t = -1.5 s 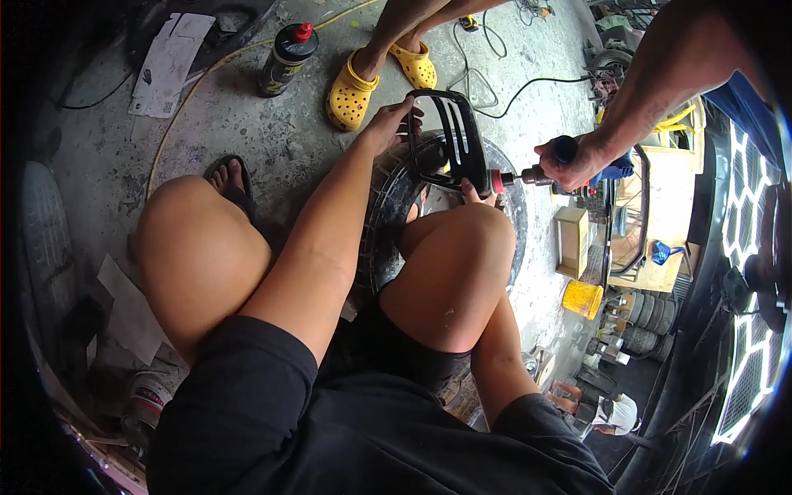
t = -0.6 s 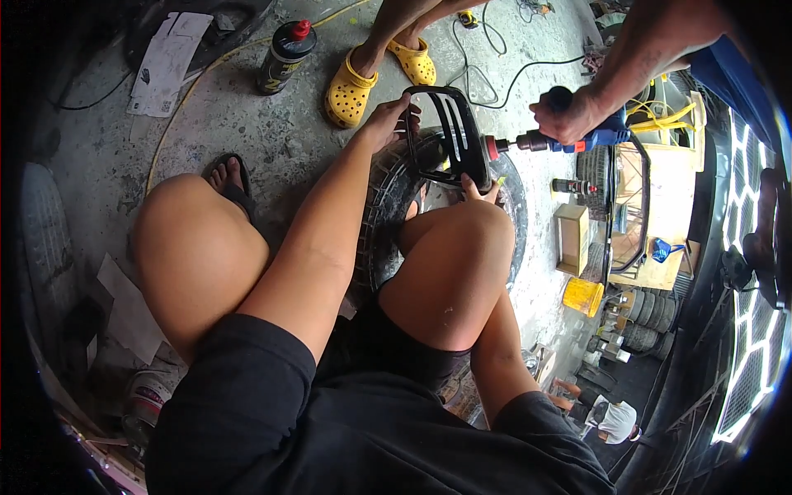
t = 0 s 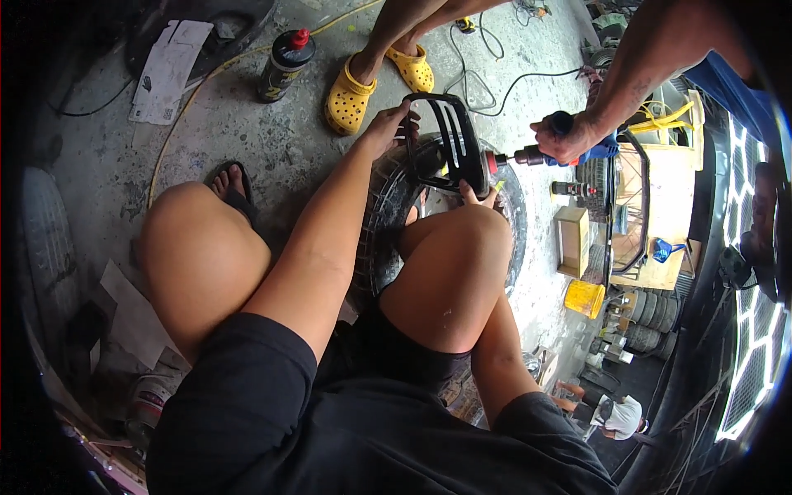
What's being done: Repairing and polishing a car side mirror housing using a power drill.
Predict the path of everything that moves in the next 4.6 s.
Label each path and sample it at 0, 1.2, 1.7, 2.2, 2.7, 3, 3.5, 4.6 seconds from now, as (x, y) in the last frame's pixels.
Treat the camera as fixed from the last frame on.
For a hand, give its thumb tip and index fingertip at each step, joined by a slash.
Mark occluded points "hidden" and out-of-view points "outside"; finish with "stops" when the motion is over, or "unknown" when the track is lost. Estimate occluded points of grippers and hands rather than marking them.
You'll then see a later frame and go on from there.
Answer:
left hand: (408, 101)/(418, 117) (402, 105)/(415, 134) (402, 105)/(415, 134) (409, 100)/(419, 130) (416, 94)/(425, 123) (427, 82)/(424, 104) (439, 94)/(435, 94) (420, 95)/(426, 95)
right hand: (460, 180)/(485, 184) (461, 177)/(483, 182) (465, 175)/(482, 179) (472, 170)/(484, 176) (477, 167)/(483, 175) (487, 168)/(470, 177) (481, 177)/(453, 184) (482, 178)/(455, 185)

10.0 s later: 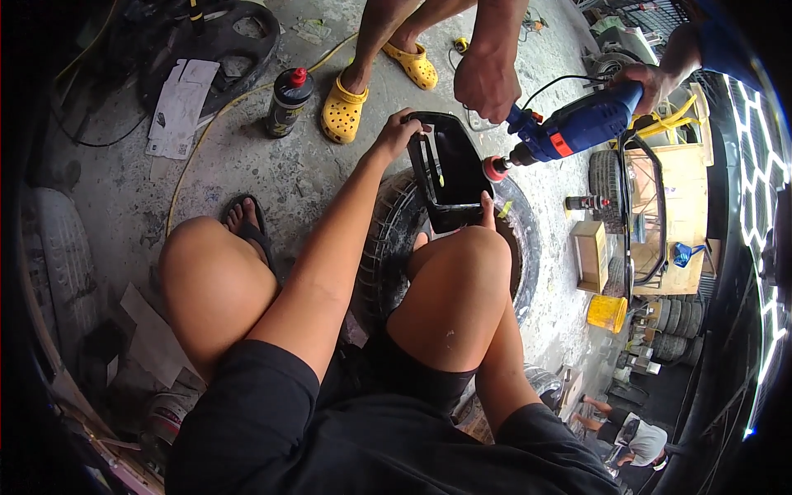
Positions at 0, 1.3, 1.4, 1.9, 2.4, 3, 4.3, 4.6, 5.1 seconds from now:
right hand: (489, 200)/(466, 212) (490, 200)/(466, 212) (490, 200)/(466, 212) (489, 202)/(465, 213) (491, 200)/(466, 210) (490, 201)/(465, 210) (486, 194)/(460, 203) (487, 191)/(459, 197) unknown

